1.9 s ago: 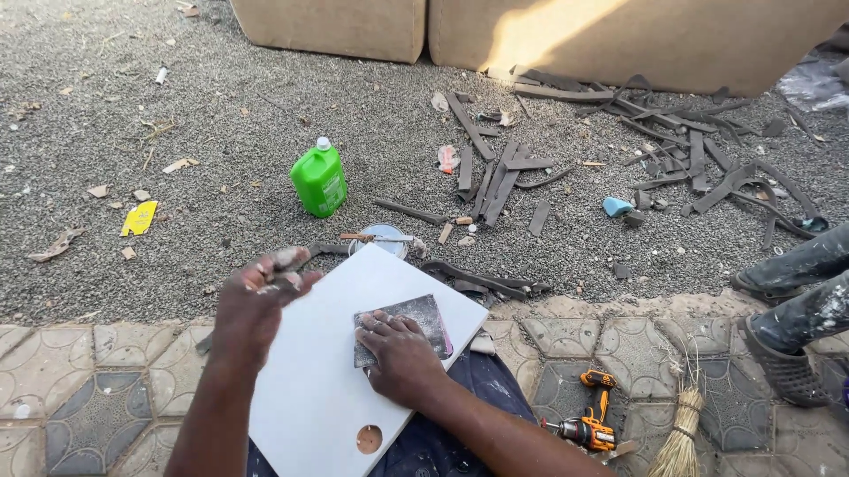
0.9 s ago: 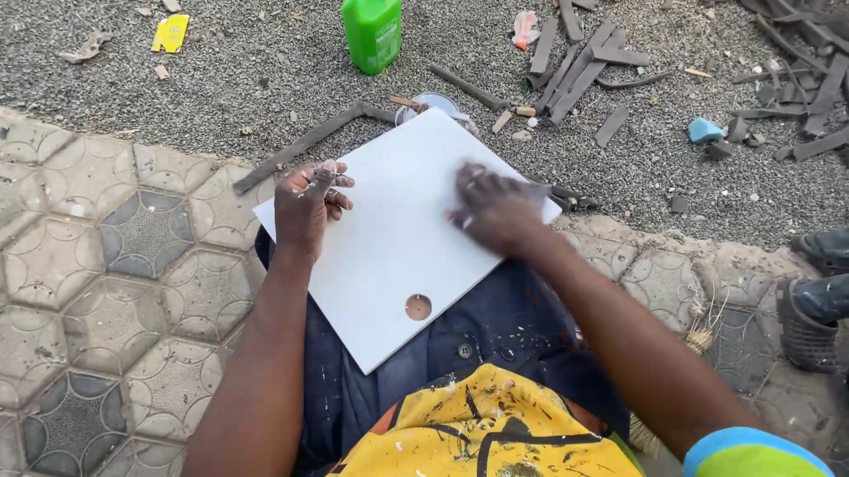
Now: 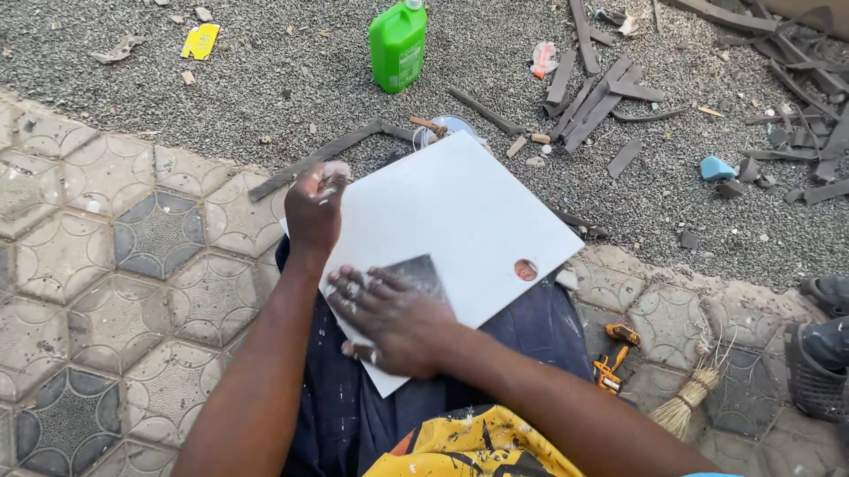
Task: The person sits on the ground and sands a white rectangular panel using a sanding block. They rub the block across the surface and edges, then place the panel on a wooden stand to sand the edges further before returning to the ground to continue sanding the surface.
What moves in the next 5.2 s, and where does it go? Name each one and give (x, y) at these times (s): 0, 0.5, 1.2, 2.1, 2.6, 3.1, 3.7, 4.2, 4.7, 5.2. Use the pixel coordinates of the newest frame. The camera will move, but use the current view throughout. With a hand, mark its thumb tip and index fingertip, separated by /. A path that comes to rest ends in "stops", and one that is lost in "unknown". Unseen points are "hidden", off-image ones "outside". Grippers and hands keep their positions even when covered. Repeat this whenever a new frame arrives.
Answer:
white rectangular panel: (427, 252) (435, 271) (454, 278) (453, 279) (451, 269) (440, 274) (418, 263) (422, 268) (415, 265) (411, 258)
dark folded sandpaper: (401, 298) (499, 192) (403, 254) (408, 249) (420, 239) (461, 213) (557, 210) (486, 190) (488, 174) (466, 192)
left hand: (346, 169)/(343, 166) (335, 149)/(352, 177) (274, 154)/(329, 183) (255, 165)/(324, 177) (258, 161)/(327, 172) (283, 156)/(331, 182) (347, 180)/(337, 189) (338, 192)/(334, 203) (347, 203)/(342, 203) (335, 185)/(336, 195)
right hand: (366, 331)/(351, 290) (450, 211)/(443, 202) (376, 279)/(360, 252) (385, 273)/(375, 261) (394, 261)/(383, 241) (427, 231)/(419, 210) (502, 218)/(502, 199) (425, 206)/(428, 186) (465, 182)/(462, 181) (482, 169)/(483, 181)

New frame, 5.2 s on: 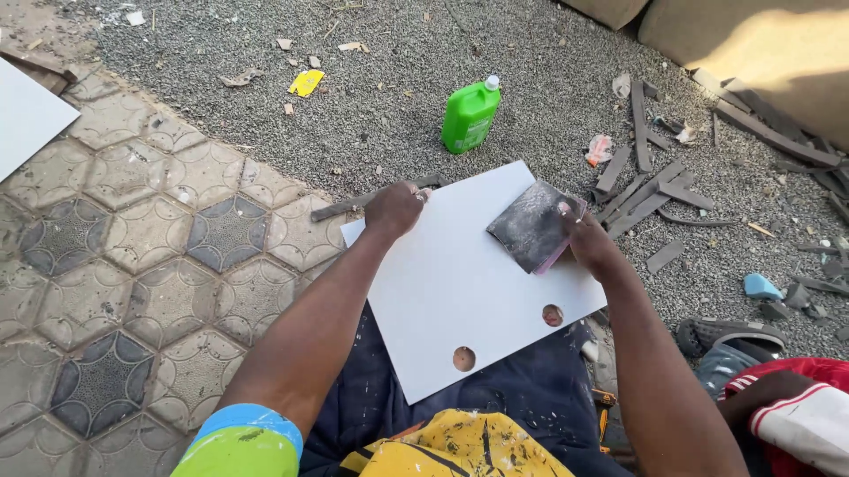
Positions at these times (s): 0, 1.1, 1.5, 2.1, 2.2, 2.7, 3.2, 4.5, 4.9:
white rectangular panel: (467, 274) (425, 225) (408, 255) (428, 320) (434, 325) (434, 297) (441, 277) (445, 281) (463, 313)
dark folded sandpaper: (535, 227) (429, 296) (589, 197) (497, 304) (501, 310) (559, 255) (573, 262) (438, 317) (421, 294)
left hand: (418, 191)/(415, 200) (402, 189)/(405, 189) (302, 228)/(296, 216) (303, 269)/(299, 268) (309, 274)/(305, 266) (396, 235)/(391, 232) (409, 207)/(400, 207) (385, 191)/(392, 209) (316, 217)/(340, 210)
right hand: (557, 208)/(553, 221) (449, 315)/(429, 256) (568, 213)/(574, 174) (451, 330)/(454, 282) (446, 329)/(457, 284) (509, 273)/(519, 235) (518, 273)/(521, 241) (411, 355)/(400, 306) (400, 313)/(388, 287)

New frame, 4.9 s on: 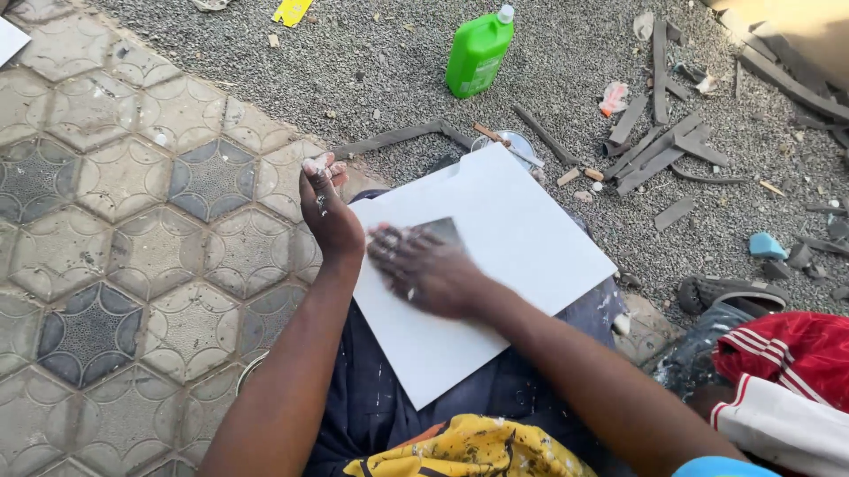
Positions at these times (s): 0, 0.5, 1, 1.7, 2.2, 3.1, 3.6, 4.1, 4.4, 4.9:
white rectangular panel: (471, 269) (476, 287) (491, 271) (491, 272) (470, 278) (463, 279) (351, 214) (301, 191) (308, 191) (307, 186)
dark folded sandpaper: (424, 249) (480, 229) (478, 223) (516, 194) (542, 192) (527, 149) (461, 233) (528, 244) (458, 180) (434, 169)
left hand: (305, 164)/(330, 156) (372, 205)/(370, 209) (373, 282)/(366, 248) (298, 270)/(301, 304) (350, 245)/(342, 235) (336, 253)/(318, 264) (216, 64)/(217, 100) outside/(313, 17) (372, 8)/(356, 20) (377, 19)/(362, 29)
right hand: (402, 270)/(388, 242) (453, 252)/(444, 235) (450, 245)/(431, 209) (465, 205)/(465, 190) (494, 193)/(504, 166) (550, 132)/(549, 143) (499, 212)/(484, 212) (515, 213)/(513, 211) (432, 166)/(450, 152) (419, 182)/(439, 172)

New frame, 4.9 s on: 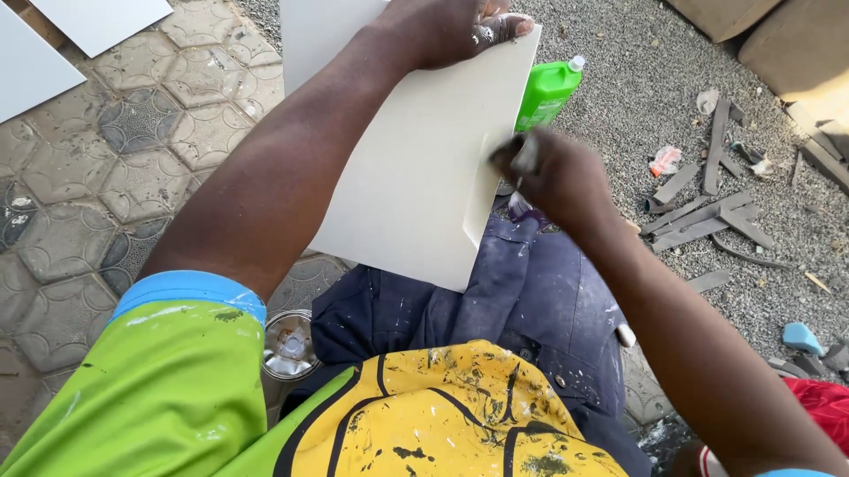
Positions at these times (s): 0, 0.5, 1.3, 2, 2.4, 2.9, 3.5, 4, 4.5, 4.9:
white rectangular panel: (405, 146) (407, 148) (417, 151) (397, 154) (344, 100) (382, 95) (444, 136) (454, 137) (458, 121) (372, 145)
dark folded sandpaper: (517, 166) (511, 179) (566, 140) (523, 185) (492, 190) (560, 189) (512, 164) (524, 158) (524, 171) (541, 220)
left hand: (518, 23)/(500, 30) (529, 32)/(506, 35) (543, 65)/(525, 43) (547, 43)/(495, 51) (497, 14)/(460, 3) (500, 31)/(476, 14) (484, 86)/(497, 11) (351, 20)/outside (382, 72)/(373, 89) (428, 100)/(391, 77)
right hand: (500, 172)/(521, 170) (496, 187)/(512, 185) (563, 143)/(554, 102) (532, 148)/(525, 101) (503, 208)/(499, 153) (585, 178)/(582, 162) (547, 155)/(544, 132) (562, 146)/(562, 131) (568, 151)/(567, 149) (558, 202)/(554, 200)

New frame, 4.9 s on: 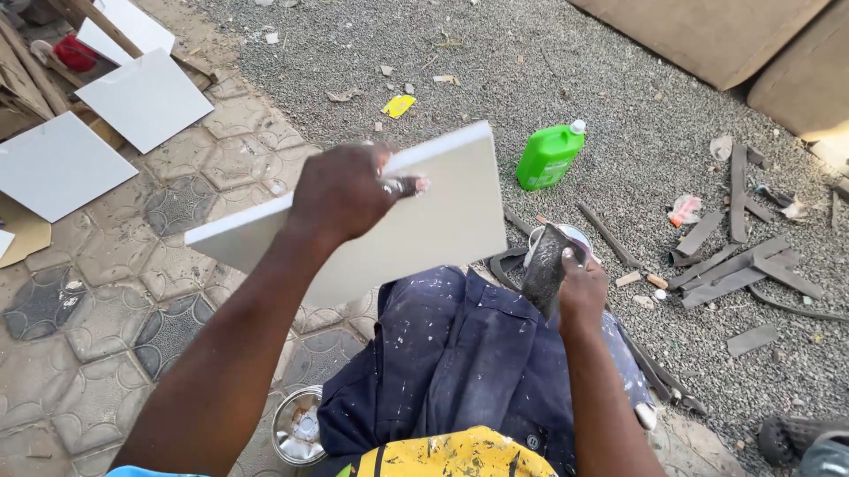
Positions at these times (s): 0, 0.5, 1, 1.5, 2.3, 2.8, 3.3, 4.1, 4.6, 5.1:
white rectangular panel: (378, 225) (375, 246) (343, 246) (333, 262) (343, 248) (358, 241) (342, 242) (322, 249) (351, 248) (355, 237)
dark folded sandpaper: (548, 269) (501, 203) (530, 238) (509, 224) (475, 247) (489, 261) (506, 192) (508, 207) (472, 273) (480, 279)
left hand: (418, 183)/(389, 169) (439, 230)/(403, 211) (428, 216)/(405, 211) (424, 225)/(409, 216) (422, 217)/(404, 208) (428, 217)/(402, 205) (425, 214)/(405, 206) (426, 218)/(398, 206) (432, 214)/(398, 206) (445, 202)/(400, 188)
right hand: (560, 250)/(557, 249) (494, 218)/(496, 183) (538, 210)/(540, 204) (482, 188)/(501, 189) (476, 239)/(468, 229) (490, 266)/(484, 241) (499, 162)/(506, 157) (504, 177)/(522, 169) (468, 263)/(465, 247) (476, 271)/(467, 264)

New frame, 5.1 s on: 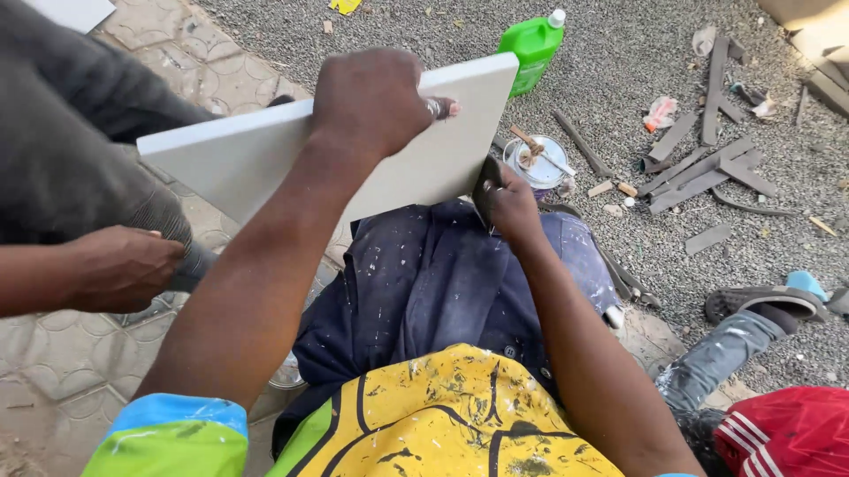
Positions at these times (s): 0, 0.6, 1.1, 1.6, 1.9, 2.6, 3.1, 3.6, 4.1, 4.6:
white rectangular panel: (345, 148) (464, 126) (453, 152) (456, 158) (449, 160) (468, 76) (512, 3) outside outside outside
dark folded sandpaper: (487, 189) (581, 154) (567, 150) (572, 153) (566, 157) (572, 116) (617, 68) (649, 43) (622, 71) outside
left hand: (453, 98)/(395, 82) (365, 9)/(355, 20) (371, 156)/(328, 140) (349, 204)/(321, 221) (353, 179)/(324, 194) (352, 51)/(341, 67) (454, 19)/(460, 36) outside outside outside
right hand: (482, 181)/(471, 174) (593, 119)/(574, 117) (560, 142)/(544, 154) (566, 143)/(551, 154) (559, 145)/(548, 153) (563, 86)/(574, 120) (612, 58)/(595, 72) (674, 39)/(653, 51) (618, 70)/(617, 92) outside/(653, 2)

